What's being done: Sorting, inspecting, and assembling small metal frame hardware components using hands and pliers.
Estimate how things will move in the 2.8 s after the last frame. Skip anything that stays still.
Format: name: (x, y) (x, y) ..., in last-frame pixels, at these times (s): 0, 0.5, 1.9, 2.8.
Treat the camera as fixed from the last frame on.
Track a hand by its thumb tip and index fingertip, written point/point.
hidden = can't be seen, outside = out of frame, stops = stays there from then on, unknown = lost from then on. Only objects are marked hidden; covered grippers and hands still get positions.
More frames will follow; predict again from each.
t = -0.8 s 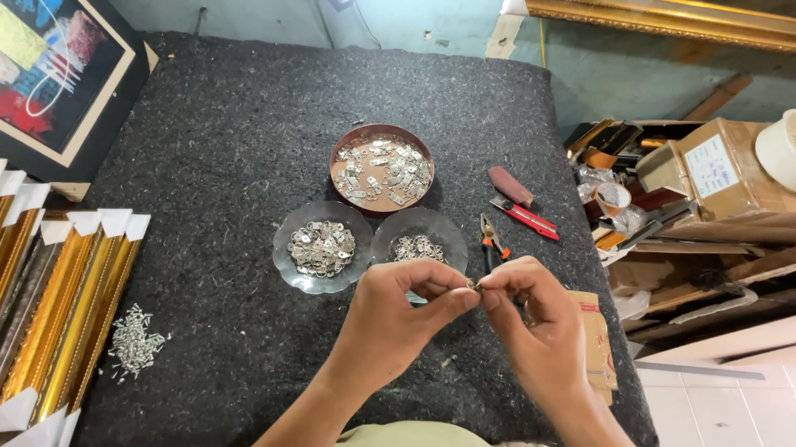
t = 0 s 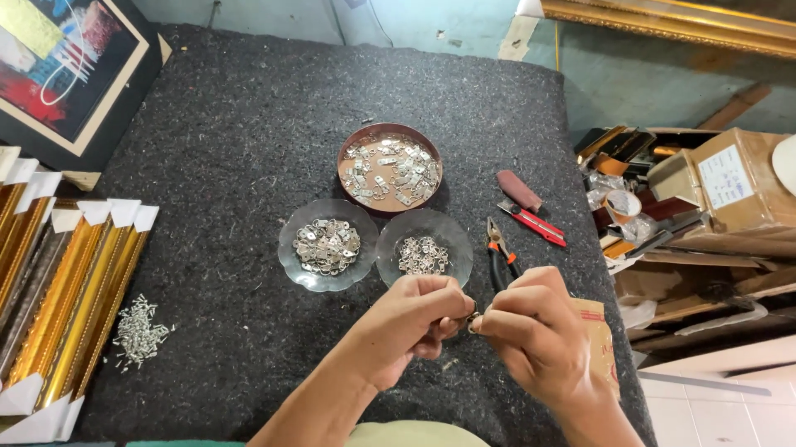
small metal ring hanger: (473, 320) (486, 306) (492, 296) (472, 296)
left hand: (472, 305)/(439, 316) (482, 294)/(482, 305) (482, 303)/(489, 297) (469, 287)/(452, 314)
right hand: (488, 323)/(478, 320) (497, 307)/(497, 309) (501, 300)/(501, 313) (483, 300)/(481, 301)

